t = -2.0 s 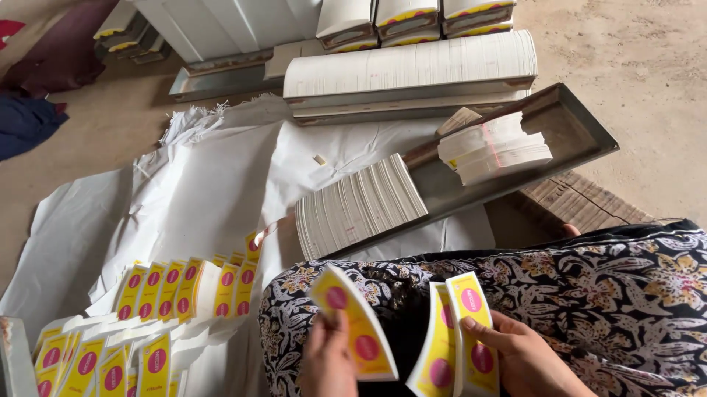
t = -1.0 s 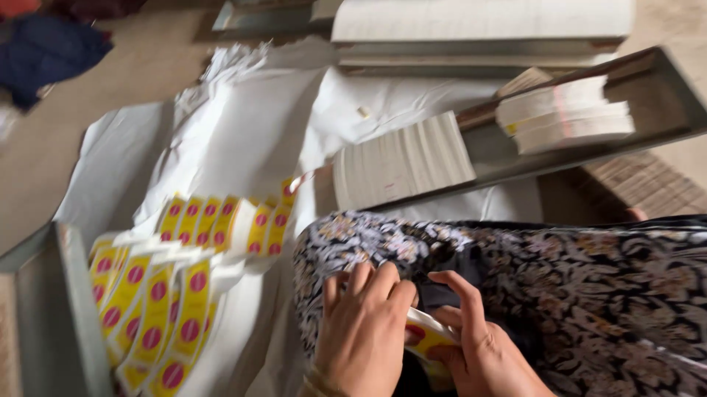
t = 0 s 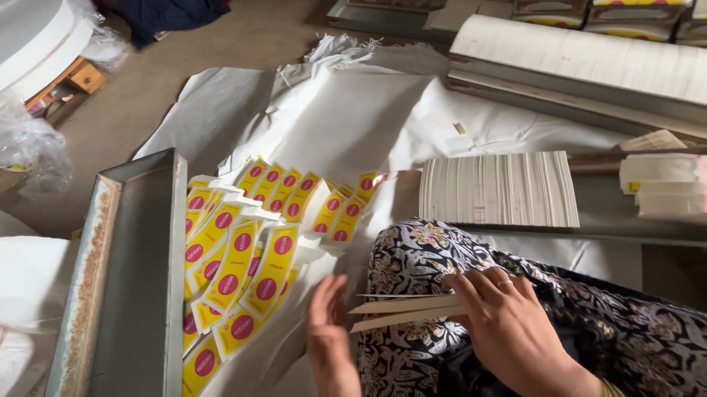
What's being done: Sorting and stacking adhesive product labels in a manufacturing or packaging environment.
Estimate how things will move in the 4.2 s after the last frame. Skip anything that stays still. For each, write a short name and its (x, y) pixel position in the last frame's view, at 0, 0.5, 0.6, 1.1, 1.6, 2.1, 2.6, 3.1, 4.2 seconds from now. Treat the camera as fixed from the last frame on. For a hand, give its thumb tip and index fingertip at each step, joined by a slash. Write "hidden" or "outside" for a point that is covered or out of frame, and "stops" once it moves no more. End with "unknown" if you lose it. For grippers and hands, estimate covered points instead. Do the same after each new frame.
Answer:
stack of yellow and pink labels: (425, 309) (433, 298) (440, 294) (425, 283) (420, 279) (423, 274) (427, 265) (424, 267) (585, 186)
left hand: (348, 325)/(349, 283) (365, 312)/(365, 259) (424, 303)/(396, 252) (413, 299)/(409, 255) (401, 285)/(390, 251) (352, 299)/(358, 257) (410, 236)/(406, 221) (398, 240)/(395, 225) (547, 170)/(548, 150)
right hand: (465, 313)/(445, 276) (463, 313)/(447, 278) (462, 307)/(448, 268) (499, 246)/(463, 217) (447, 288)/(421, 246) (444, 285)/(418, 247) (483, 243)/(472, 234) (444, 287)/(432, 247) (589, 187)/(591, 195)

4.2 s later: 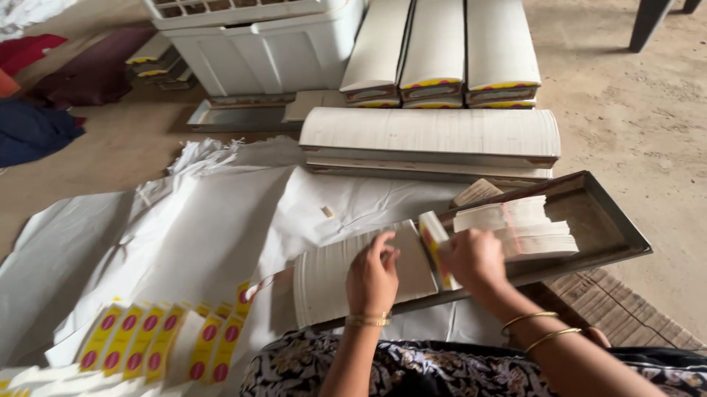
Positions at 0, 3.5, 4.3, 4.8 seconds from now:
right hand: (443, 253)/(448, 259) outside (281, 312)/(278, 303) (253, 299)/(254, 285)

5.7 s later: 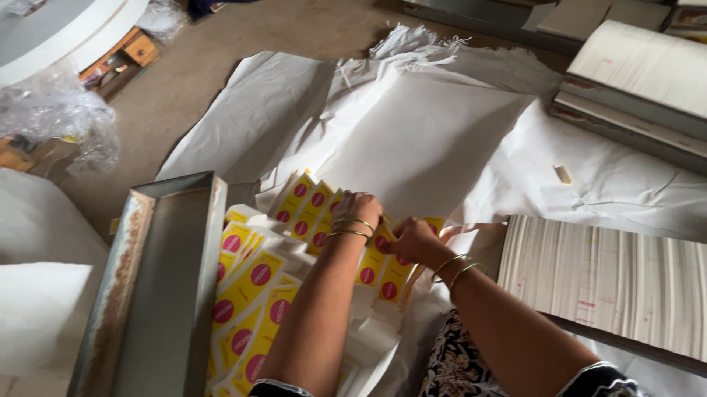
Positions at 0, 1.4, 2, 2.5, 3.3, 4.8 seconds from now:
stack of yellow and pink labels: (376, 256) (378, 262) (373, 263) (384, 267) (508, 226) outside
left hand: (376, 210)/(373, 211) (379, 223)/(374, 213) (364, 228)/(389, 198) (380, 191)/(378, 171) (396, 189)/(393, 176) outside
right hand: (378, 248)/(388, 246) (380, 244)/(385, 240) (372, 251)/(380, 250) (376, 269)/(393, 262) (520, 219)/(517, 217) outside

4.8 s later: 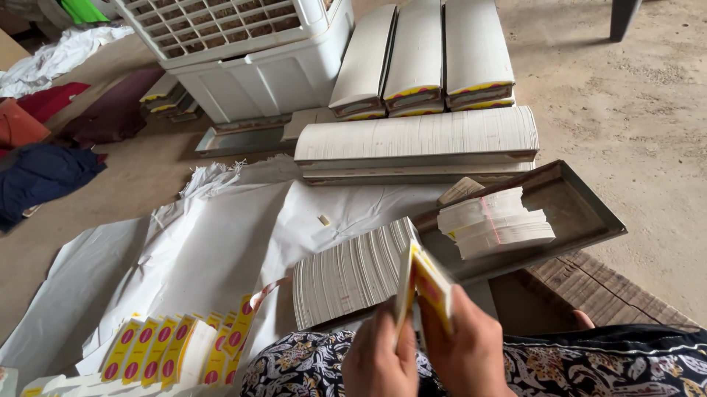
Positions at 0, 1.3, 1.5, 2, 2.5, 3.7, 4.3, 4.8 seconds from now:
stack of yellow and pink labels: (422, 292) outside outside outside (282, 394) outside outside outside
left hand: (405, 314)/(396, 302) outside/(281, 386) outside outside outside/(209, 367) outside outside outside
right hand: (424, 310)/(429, 300) outside/(364, 308) outside/(268, 384) outside/(262, 390) outside/(281, 387) outside/(320, 379) outside/(277, 362) outside/(269, 387)

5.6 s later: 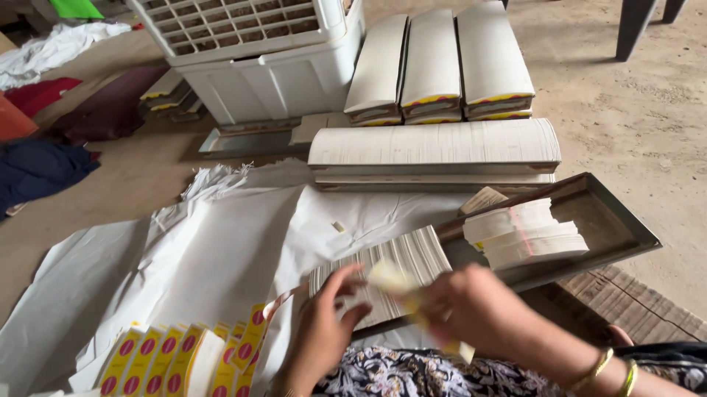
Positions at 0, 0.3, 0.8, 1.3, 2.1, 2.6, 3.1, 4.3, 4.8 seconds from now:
stack of yellow and pink labels: (420, 309) (457, 247) (451, 246) (526, 194) (473, 223) (444, 247) stops
bundle of white labels with pink band: (523, 234) (523, 234) (523, 234) (498, 227) (564, 207) stops
left hand: (369, 306)/(361, 269) (409, 246)/(396, 224) (405, 239)/(399, 225) (488, 235)/(461, 204) (413, 255)/(424, 240) (436, 255)/(426, 236) (477, 281)/(434, 229) (461, 277)/(446, 233) (468, 267)/(440, 225)
right hand: (426, 316)/(422, 319) (462, 246)/(474, 255) (452, 246)/(456, 242) (529, 191)/(537, 186) (476, 220)/(481, 222) (441, 242)/(441, 219) (446, 227)/(443, 223) (446, 257)/(434, 225) (447, 248)/(441, 225)

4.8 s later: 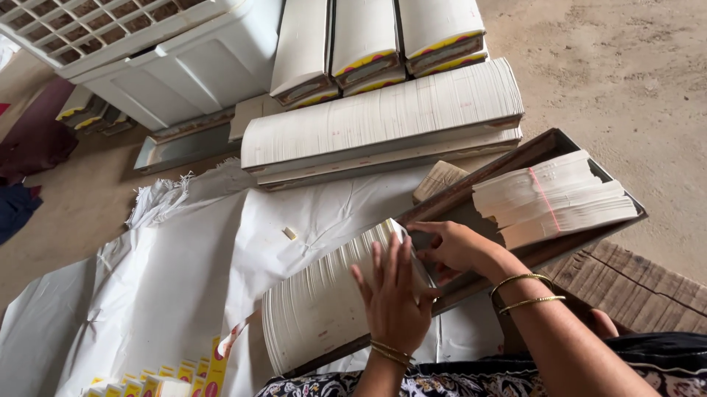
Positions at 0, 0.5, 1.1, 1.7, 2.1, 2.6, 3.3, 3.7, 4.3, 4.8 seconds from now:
left hand: (440, 283)/(399, 239) (441, 302)/(396, 250) (424, 288)/(394, 241) (431, 296)/(390, 242) (445, 307)/(398, 248) (425, 300)/(377, 246) (425, 287)/(379, 243) (433, 276)/(386, 233) (406, 282)/(369, 244) (388, 264)/(358, 235)
right hand: (417, 255)/(409, 225) (420, 266)/(404, 228) (426, 272)/(406, 225) (429, 274)/(401, 224) (424, 278)/(399, 225) (427, 276)/(398, 226) (425, 271)/(400, 229) (425, 270)/(404, 226) (407, 256)/(403, 235) (402, 252)/(400, 237)

